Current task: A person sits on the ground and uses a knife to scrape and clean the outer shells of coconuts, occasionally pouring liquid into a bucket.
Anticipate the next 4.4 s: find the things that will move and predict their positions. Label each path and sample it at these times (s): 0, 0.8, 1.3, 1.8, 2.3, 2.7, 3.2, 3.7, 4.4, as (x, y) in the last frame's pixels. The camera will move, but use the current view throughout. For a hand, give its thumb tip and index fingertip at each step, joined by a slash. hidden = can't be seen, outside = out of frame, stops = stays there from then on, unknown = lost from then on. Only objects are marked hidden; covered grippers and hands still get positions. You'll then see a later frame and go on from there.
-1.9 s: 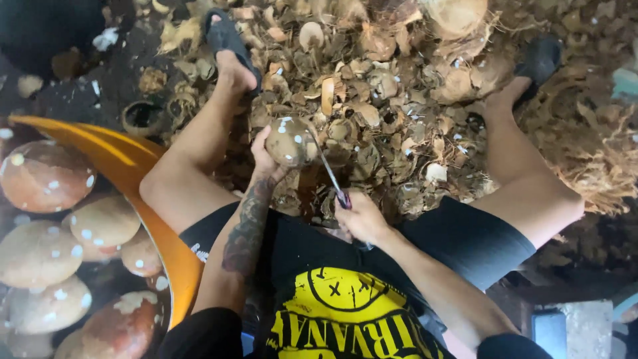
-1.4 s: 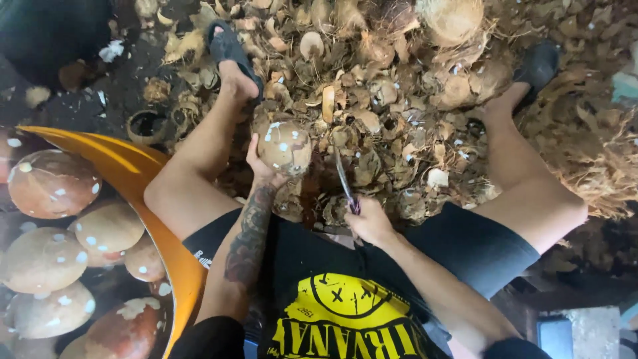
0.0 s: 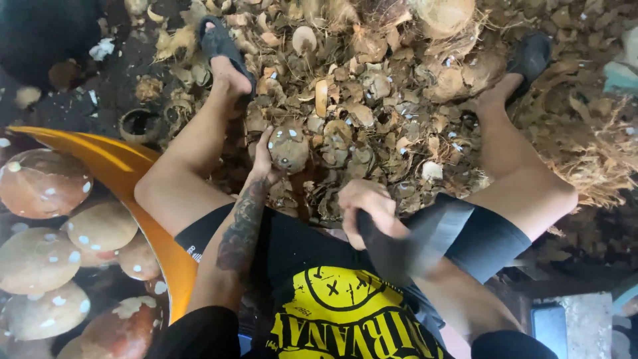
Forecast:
shelled coconut with white spots: (288, 149) (288, 145) (280, 135) (281, 139) (277, 147) (283, 140) (283, 143) (288, 149) (284, 140)
curved machete knife: (409, 244) (323, 175) (358, 159) (354, 161) (355, 161) (317, 170) (340, 186) (398, 225) (399, 152)
left hand: (273, 120)/(289, 129) (269, 123)/(282, 126) (252, 116)/(275, 116) (249, 129)/(275, 123) (248, 122)/(287, 125) (260, 119)/(276, 122) (258, 122)/(277, 126) (268, 123)/(285, 129) (253, 125)/(277, 126)
right hand: (341, 207)/(341, 201) (337, 214)/(340, 217) (327, 227)/(333, 227) (346, 203)/(350, 214) (358, 195)/(358, 202) (328, 204)/(332, 204) (335, 205)/(332, 207) (342, 200)/(339, 195) (336, 220)/(345, 220)

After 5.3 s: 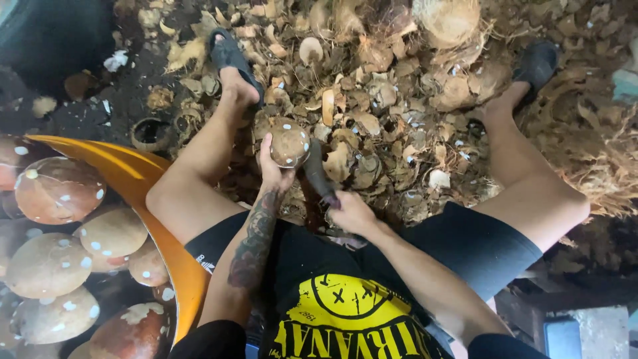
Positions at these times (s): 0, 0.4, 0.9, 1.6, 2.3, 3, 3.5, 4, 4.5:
shelled coconut with white spots: (287, 145) (289, 145) (290, 140) (281, 130) (135, 284) (130, 319) stops
curved machete knife: (318, 175) (318, 177) (372, 132) hidden hidden hidden (379, 149) stops
tan fibrous coconut: (449, 18) (449, 18) (449, 18) (449, 18) (449, 18) (449, 18) (449, 18) (449, 18) (439, 70)
left hand: (265, 127)/(283, 131) (266, 127)/(285, 130) (262, 121)/(286, 123) (222, 137)/(238, 126) outside outside/(16, 214) (324, 149)/(321, 139) (311, 125)/(319, 110) (339, 113)/(331, 84)
right hand: (333, 211)/(334, 204) (337, 205)/(338, 200) (368, 163)/(380, 155) (246, 149)/(274, 116) outside/(28, 342) (108, 167)/(72, 143) (423, 160)/(425, 162) (421, 42)/outside (461, 39)/(472, 24)

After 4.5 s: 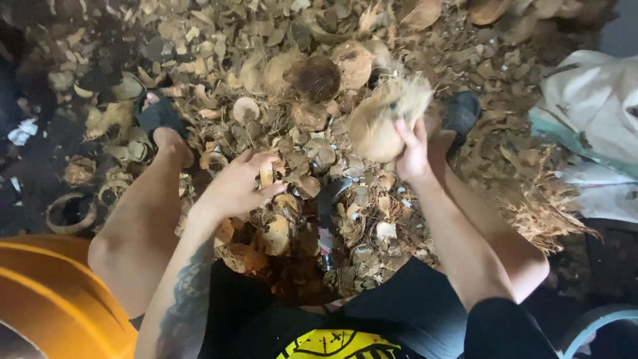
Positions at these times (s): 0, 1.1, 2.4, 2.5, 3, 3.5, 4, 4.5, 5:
tan fibrous coconut: (381, 126) (305, 218) (298, 231) (299, 229) (298, 219) (301, 256) (290, 242) (299, 234) (308, 255)
left hand: (282, 191)/(273, 158) (320, 273)/(296, 213) (312, 226)/(295, 211) (307, 225)/(294, 212) (284, 227)/(286, 211) (276, 225)/(293, 228) (293, 257)/(289, 218) (283, 229)/(288, 212) (287, 269)/(301, 239)
right hand: (393, 118)/(402, 100) (343, 207)/(340, 193) (312, 208)/(312, 216) (318, 208)/(316, 209) (344, 190)/(345, 187) (298, 255)/(280, 229) (327, 202)/(312, 235) (329, 210)/(311, 242) (330, 209)/(321, 238)

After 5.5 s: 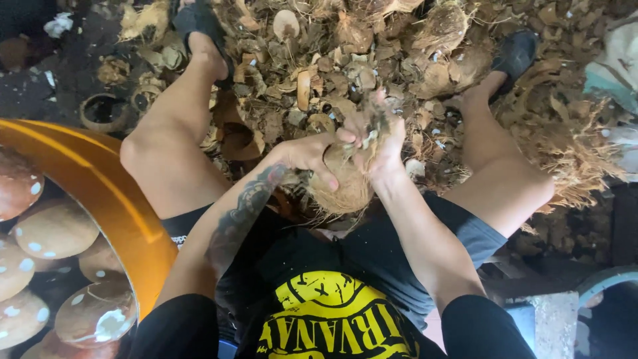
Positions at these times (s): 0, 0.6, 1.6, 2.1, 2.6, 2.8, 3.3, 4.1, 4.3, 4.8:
curved machete knife: hidden hidden hidden hidden hidden hidden (367, 132) (433, 184) (315, 171) (335, 179)
tan fibrous coconut: (341, 179) (330, 132) (328, 97) (320, 97) (330, 134) (328, 123) (281, 133) (273, 129) (271, 136) (278, 132)
tuft of coconut husk fiber: (373, 132) (592, 93) hidden hidden hidden hidden hidden hidden hidden hidden
left hand: (335, 189)/(354, 149) (298, 146)/(316, 129) (301, 72)/(324, 83) (281, 81)/(310, 83) (303, 126)/(327, 113) (295, 110)/(321, 103) (253, 110)/(276, 112) (247, 114)/(265, 116) (251, 118)/(266, 123) (251, 120)/(269, 120)
right hand: (389, 88)/(380, 121) outside (356, 142)/(374, 105) (424, 90)/(420, 90) (635, 116)/outside (582, 160)/(579, 149) (391, 136)/(396, 133) (349, 193)/(346, 199) (324, 209)/(328, 216) (329, 206)/(331, 210)

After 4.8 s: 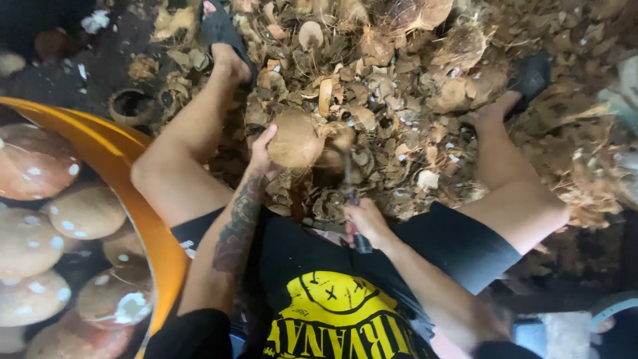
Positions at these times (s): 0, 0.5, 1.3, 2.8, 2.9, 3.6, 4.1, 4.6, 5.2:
curved machete knife: (351, 189) (337, 190) (394, 234) (323, 165) (355, 175) (355, 171) (355, 170) (353, 183) (353, 166)
left hand: (269, 126)/(286, 127) (272, 124)/(287, 126) (293, 135)/(284, 118) (268, 118)/(285, 119) (262, 113)/(285, 117) (258, 121)/(283, 114) (263, 118)/(290, 115) (256, 112)/(281, 108) (263, 119)/(285, 115)
right hand: (344, 216)/(346, 220) (338, 221)/(342, 227) (344, 215)/(347, 196) (341, 206)/(345, 204) (351, 206)/(353, 212) (360, 211)/(361, 219) (353, 205)/(358, 219) (346, 209)/(348, 219) (351, 204)/(353, 211)

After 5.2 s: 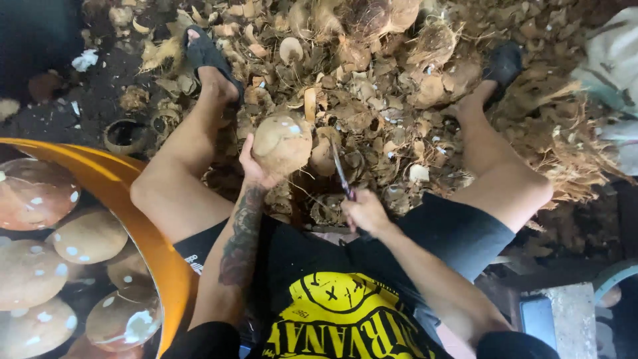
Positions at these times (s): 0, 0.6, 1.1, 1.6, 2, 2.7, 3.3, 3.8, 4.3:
curved machete knife: (341, 172) (345, 157) (335, 170) (341, 196) (396, 206) (328, 176) (462, 146) (313, 178) (395, 250)
tan fibrous coconut: (282, 144) (282, 152) (288, 149) (285, 147) (285, 153) (288, 156) (281, 152) (281, 145) (281, 139)
right hand: (342, 209)/(344, 215) (353, 201)/(359, 207) (341, 211)/(344, 219) (339, 215)/(343, 226) (339, 204)/(347, 205) (342, 217)/(348, 228) (349, 223)/(352, 226) (336, 217)/(344, 220) (328, 211)/(329, 213)

